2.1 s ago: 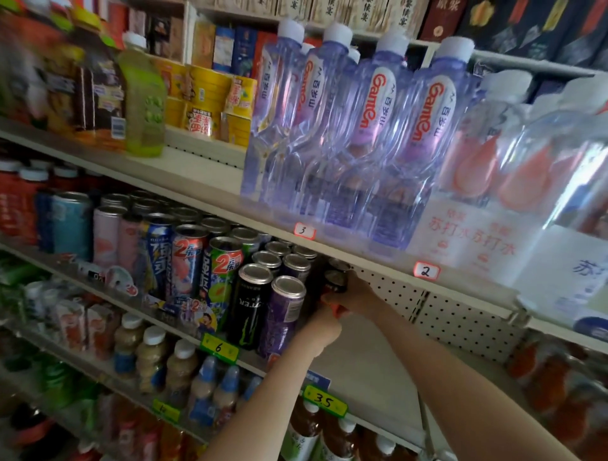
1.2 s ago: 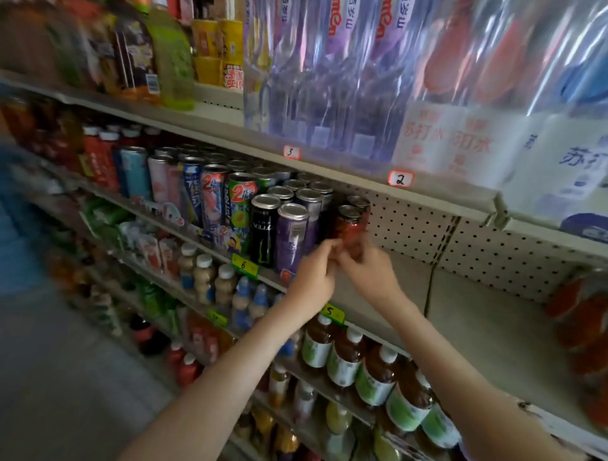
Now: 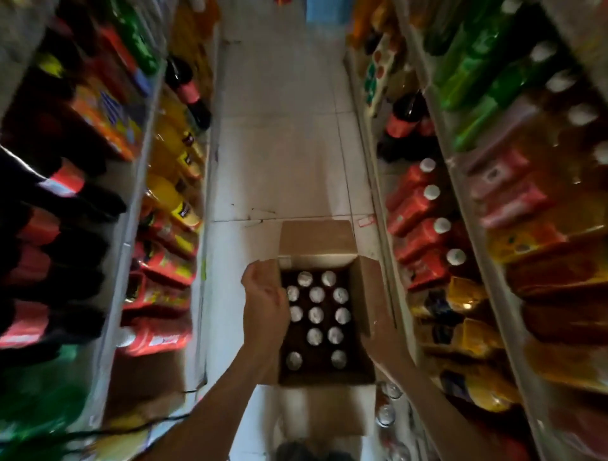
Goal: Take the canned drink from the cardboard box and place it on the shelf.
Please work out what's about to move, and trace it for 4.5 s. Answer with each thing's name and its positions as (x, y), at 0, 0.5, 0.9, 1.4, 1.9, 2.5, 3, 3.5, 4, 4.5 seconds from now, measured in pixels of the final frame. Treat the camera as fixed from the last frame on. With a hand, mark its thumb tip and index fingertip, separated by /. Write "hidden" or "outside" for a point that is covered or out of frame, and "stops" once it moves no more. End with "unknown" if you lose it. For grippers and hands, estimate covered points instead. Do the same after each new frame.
red herbal tea can: (335, 337) (335, 337) (334, 334) (334, 321) (486, 351) hidden hidden hidden hidden hidden
red herbal tea can: (314, 338) (314, 338) (312, 335) (312, 316) (425, 268) hidden hidden hidden hidden hidden
left hand: (277, 278)/(257, 257) (316, 323)/(316, 313) (313, 365)/(317, 341) (324, 326)/(306, 301) (428, 259)/(377, 224) unknown
right hand: (355, 326)/(368, 307) (337, 353)/(329, 324) (328, 351)/(326, 336) (334, 325)/(339, 304) (483, 360)/(509, 326) unknown

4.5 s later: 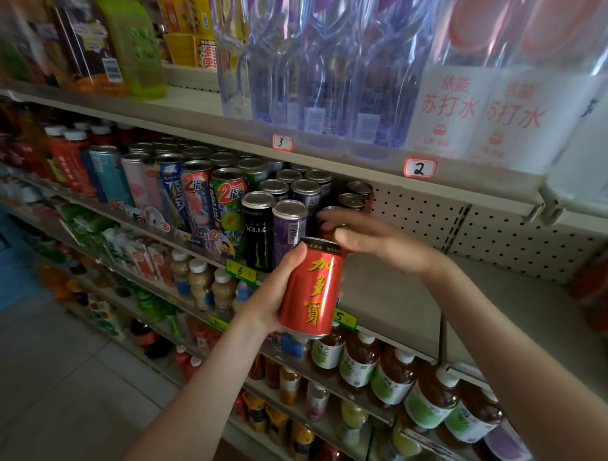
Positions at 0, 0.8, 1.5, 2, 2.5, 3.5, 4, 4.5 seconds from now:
red herbal tea can: (312, 288) (342, 255) (327, 256) (330, 252) (329, 252) (323, 258) stops
left hand: (316, 251)/(343, 270) (304, 268)/(310, 278) (329, 261)/(314, 259) (343, 257)/(315, 231) (340, 257)/(315, 232) (282, 260)/(278, 255) (92, 455)/(92, 449) outside
right hand: (329, 238)/(316, 215) (337, 256)/(336, 214) (330, 233)/(322, 207) (333, 237)/(323, 213) (341, 243)/(325, 206) (310, 268)/(301, 253) (165, 416)/(155, 402) outside

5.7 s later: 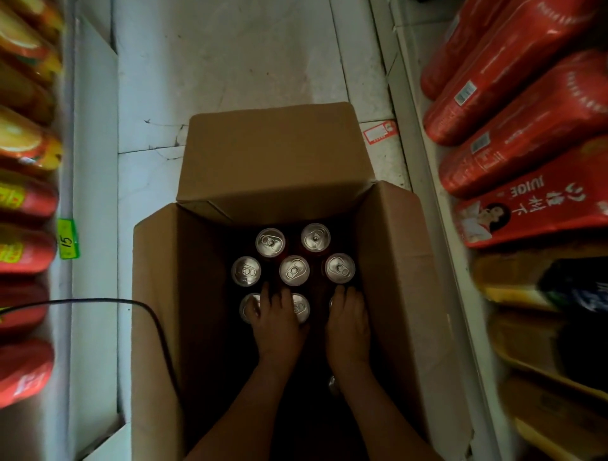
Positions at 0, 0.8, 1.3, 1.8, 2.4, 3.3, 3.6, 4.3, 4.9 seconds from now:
red herbal tea can: (342, 304) (460, 327) hidden hidden hidden hidden hidden hidden hidden
red herbal tea can: (295, 309) (179, 337) hidden hidden hidden hidden hidden hidden hidden
right hand: (335, 314)/(339, 292) (425, 402)/(568, 281) unknown

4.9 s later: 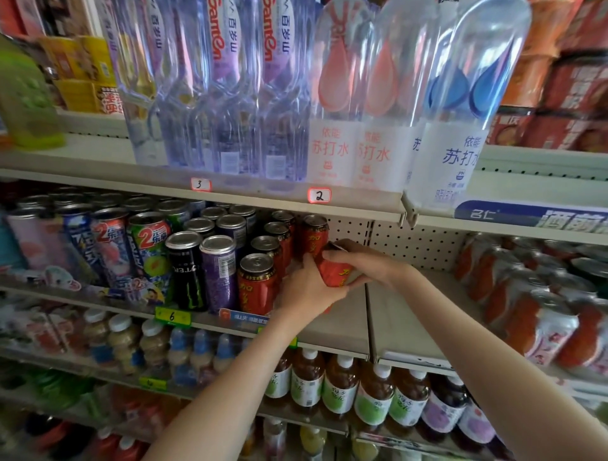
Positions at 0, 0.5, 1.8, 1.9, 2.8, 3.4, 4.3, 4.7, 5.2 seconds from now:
red herbal tea can: (333, 267) (317, 263) (310, 247) stops
left hand: (354, 289)/(317, 264) (330, 286)/(308, 262) (219, 321)/(229, 314) (180, 354)/(189, 349) outside outside outside outside outside
right hand: (322, 254)/(321, 248) (311, 261)/(316, 252) (225, 353)/(221, 324) (188, 387)/(181, 359) outside outside outside outside outside

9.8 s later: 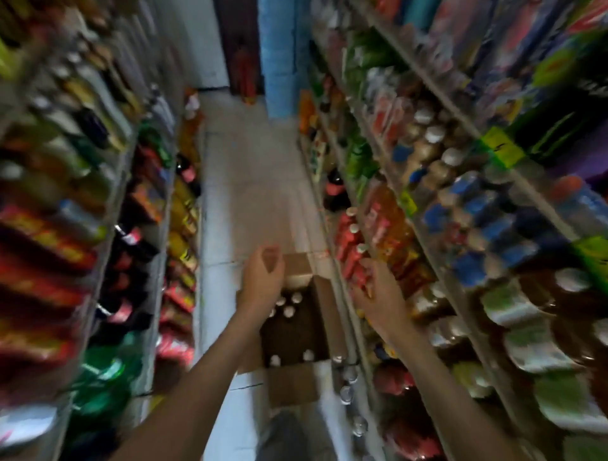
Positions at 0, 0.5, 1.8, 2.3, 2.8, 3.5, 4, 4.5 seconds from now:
red Coca-Cola can: (289, 313) (289, 313) (297, 311) (327, 273) (475, 203) outside outside outside
red herbal tea can: (272, 313) (272, 313) (277, 301) (296, 219) (489, 39) outside outside outside
left hand: (280, 257)/(279, 248) (268, 300)/(265, 297) (283, 314)/(275, 298) (296, 240)/(293, 229) (442, 98)/(427, 102) outside outside outside
right hand: (350, 278)/(357, 266) (296, 320)/(300, 305) (291, 314)/(302, 304) (330, 272)/(336, 260) (466, 190)/(488, 180) outside outside outside

